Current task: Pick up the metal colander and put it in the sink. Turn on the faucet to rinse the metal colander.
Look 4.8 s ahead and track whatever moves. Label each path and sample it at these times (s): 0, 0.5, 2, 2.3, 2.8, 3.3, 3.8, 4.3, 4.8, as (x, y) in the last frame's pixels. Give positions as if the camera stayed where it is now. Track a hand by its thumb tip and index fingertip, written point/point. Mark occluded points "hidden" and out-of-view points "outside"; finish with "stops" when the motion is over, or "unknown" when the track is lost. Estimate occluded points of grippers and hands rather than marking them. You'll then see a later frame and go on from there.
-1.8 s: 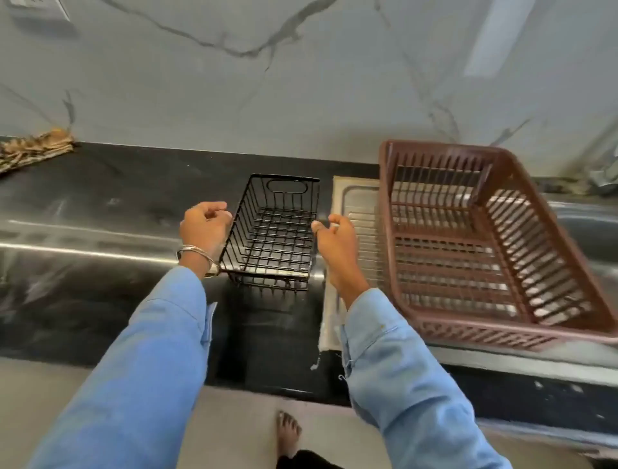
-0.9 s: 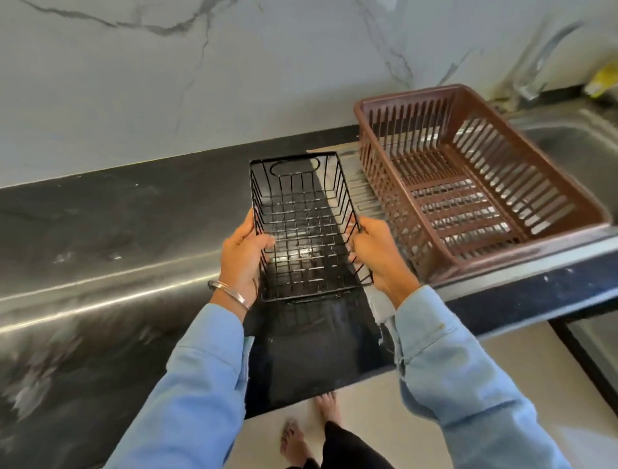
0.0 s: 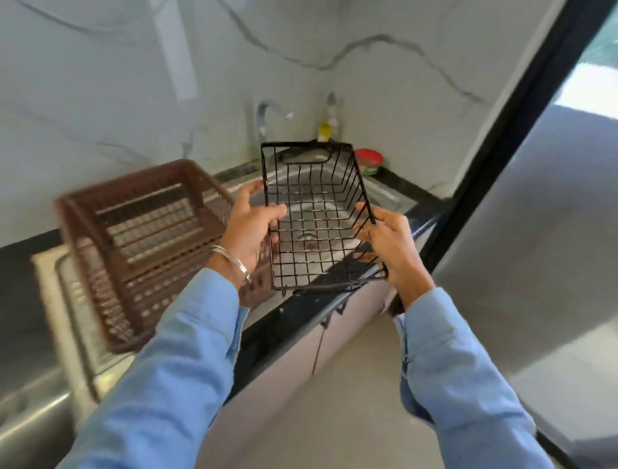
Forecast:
black wire basket (metal colander): (319, 217) (344, 194) (316, 196) (298, 199) (287, 204) (288, 202) (291, 197) (291, 180) (308, 169)
left hand: (285, 210)/(269, 182) (319, 192)/(302, 182) (297, 200)/(286, 211) (279, 201)/(267, 214) (263, 207)/(252, 218) (264, 204)/(254, 215) (270, 205)/(264, 210) (269, 187)/(269, 195) (281, 184)/(290, 186)
right hand: (366, 226)/(351, 204) (377, 190)/(370, 171) (339, 180)/(327, 180) (295, 146)/(294, 153) (269, 144)/(270, 149) (261, 154)/(269, 146) (296, 166)/(294, 168) (317, 161)/(311, 163) (333, 148)/(328, 149)

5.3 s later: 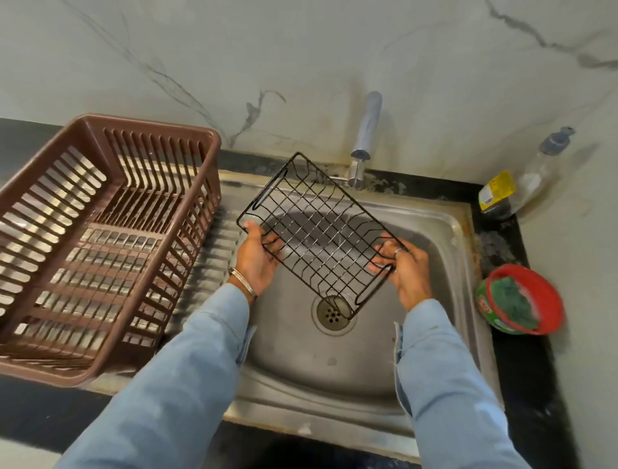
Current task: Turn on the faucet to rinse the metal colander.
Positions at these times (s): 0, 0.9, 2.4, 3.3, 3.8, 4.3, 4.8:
black wire basket (metal colander): (320, 234) (336, 264) (335, 247) (329, 234) (325, 230) (324, 223) (332, 240)
left hand: (252, 219)/(273, 230) (285, 204)/(290, 225) (287, 190)/(288, 202) (280, 184)/(284, 189) (274, 186)/(279, 190) (268, 185)/(276, 190) (277, 195)/(306, 205)
right hand: (386, 250)/(381, 241) (346, 186)/(332, 186) (339, 205)/(327, 205) (344, 205)/(331, 203) (350, 215)/(335, 214) (350, 217)/(334, 212) (331, 202)/(315, 203)

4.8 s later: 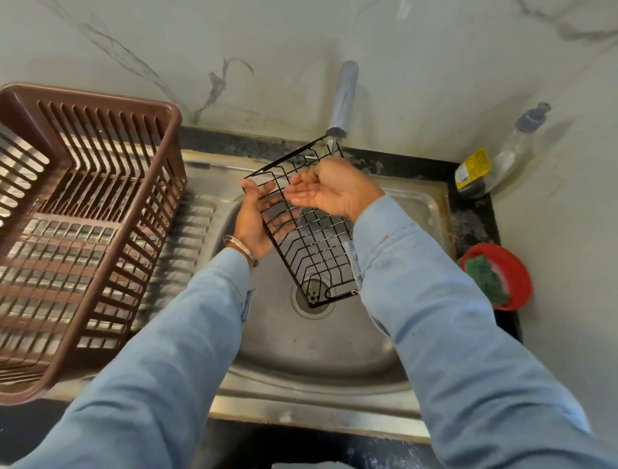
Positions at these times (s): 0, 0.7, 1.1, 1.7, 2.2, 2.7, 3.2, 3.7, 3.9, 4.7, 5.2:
black wire basket (metal colander): (309, 224) (323, 226) (318, 214) (300, 218) (278, 226) (276, 259) (292, 252) (318, 240) (322, 238) (295, 239) (305, 243)
left hand: (248, 178)/(280, 188) (262, 177)/(294, 187) (258, 171)/(285, 178) (272, 140)/(246, 162) (237, 149)/(208, 179) (258, 175)/(202, 209) (239, 172)/(248, 205) (243, 218)/(256, 226) (280, 169)/(292, 225) (277, 216)/(280, 213) (278, 203)/(275, 207)
right hand: (306, 184)/(289, 186) (319, 203)/(299, 198) (318, 212)/(303, 210) (312, 202)/(297, 203) (309, 192)/(291, 199) (314, 196)/(305, 198) (306, 222)/(324, 202) (310, 252)/(332, 189) (305, 280)/(313, 209) (324, 159)/(310, 157) (328, 175)/(310, 175)

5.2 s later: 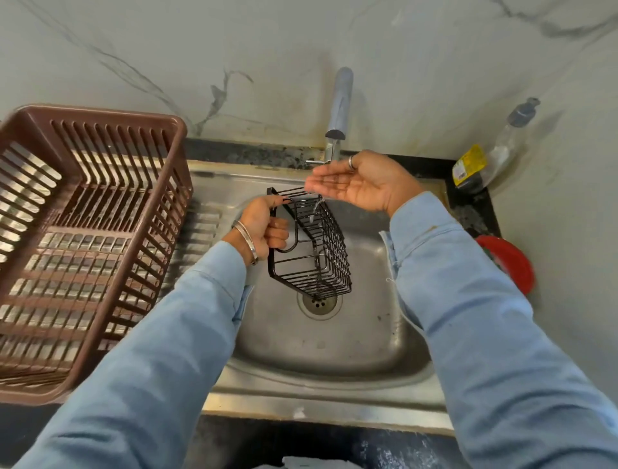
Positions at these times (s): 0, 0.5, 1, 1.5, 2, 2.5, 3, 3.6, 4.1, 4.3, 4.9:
black wire basket (metal colander): (310, 243) (296, 242) (298, 234) (300, 236) (316, 240) (313, 242) (299, 236) (307, 234) (303, 244) (311, 243) (328, 268)
left hand: (282, 205)/(280, 209) (264, 194)/(262, 206) (253, 192)/(250, 207) (238, 199)/(252, 206) (291, 211)/(253, 219) (291, 220)/(263, 222) (275, 215)/(251, 217) (282, 214)/(253, 227) (269, 215)/(246, 231) (229, 182)/(261, 217) (241, 229)/(273, 249)
right hand: (329, 175)/(312, 177) (322, 175)/(306, 178) (335, 195)/(323, 197) (328, 224)/(345, 233) (340, 219)/(377, 212) (340, 231)/(366, 234) (315, 179)/(301, 181) (353, 206)/(346, 206) (336, 221)/(357, 216) (394, 209)/(376, 221) (409, 240)/(416, 251)

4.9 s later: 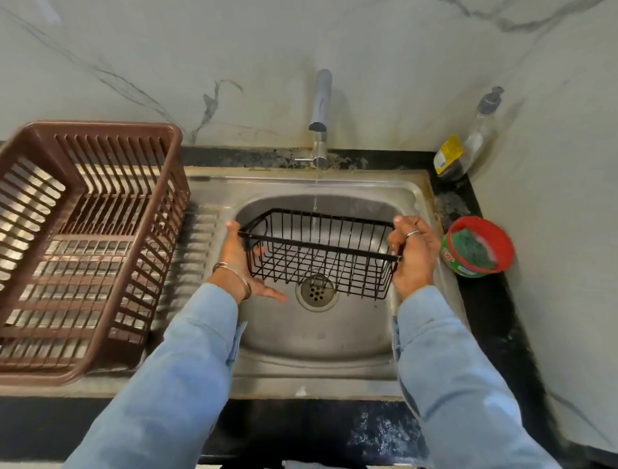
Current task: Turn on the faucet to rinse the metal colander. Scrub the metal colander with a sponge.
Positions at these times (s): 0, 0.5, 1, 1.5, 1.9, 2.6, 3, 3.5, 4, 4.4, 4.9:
black wire basket (metal colander): (320, 252) (336, 272) (339, 279) (339, 277) (339, 274) (340, 275) (336, 273) (331, 276) (327, 274) (326, 276) (319, 273)
green sponge: (472, 248) (469, 245) (466, 243) (496, 228) (496, 226) (491, 206) (470, 226) (362, 248) (290, 258) (281, 250) (309, 241)
left hand: (237, 221)/(268, 241) (289, 259)/(281, 252) (289, 264)/(281, 259) (287, 261)/(283, 258) (289, 255)/(282, 252) (290, 253)/(281, 252) (286, 253)/(280, 251) (272, 249)/(276, 243) (251, 238)/(261, 236) (255, 233)/(266, 234) (252, 228)/(255, 228)
right hand: (393, 221)/(399, 229) (459, 250)/(454, 245) (466, 245)/(469, 236) (516, 224)/(502, 219) (485, 226)/(496, 206) (502, 218)/(496, 195) (473, 237)/(466, 220) (356, 250)/(349, 225) (293, 283)/(267, 263) (281, 269)/(258, 256) (310, 256)/(287, 242)

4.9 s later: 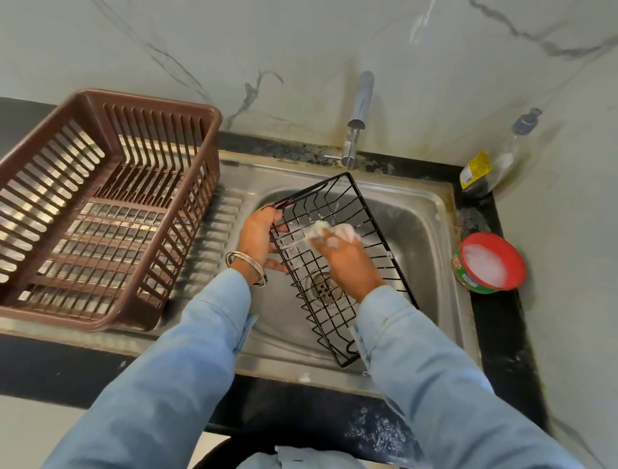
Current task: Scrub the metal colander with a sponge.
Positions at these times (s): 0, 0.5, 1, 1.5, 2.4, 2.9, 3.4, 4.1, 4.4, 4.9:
black wire basket (metal colander): (338, 266) (340, 257) (336, 252) (329, 245) (319, 235) (324, 235) (328, 241) (323, 212) (312, 211) (316, 213)
green sponge: (332, 234) (338, 245) (319, 265) (324, 279) (328, 295) (327, 292) (299, 268) (294, 241) (315, 261) (326, 266)
left hand: (280, 214)/(283, 215) (282, 210)/(285, 211) (272, 212)/(279, 209) (265, 212)/(270, 209) (260, 211)/(264, 208) (262, 215)/(267, 208) (258, 221)/(272, 212) (263, 211)/(267, 185) (248, 212)/(256, 183) (260, 195)/(264, 180)
right hand: (330, 249)/(309, 233) (337, 263)/(323, 237) (300, 285)/(297, 270) (332, 286)/(319, 275) (340, 290)/(322, 282) (329, 290)/(316, 277) (319, 270)/(293, 256) (294, 246)/(289, 230) (314, 266)/(310, 255) (330, 263)/(324, 250)

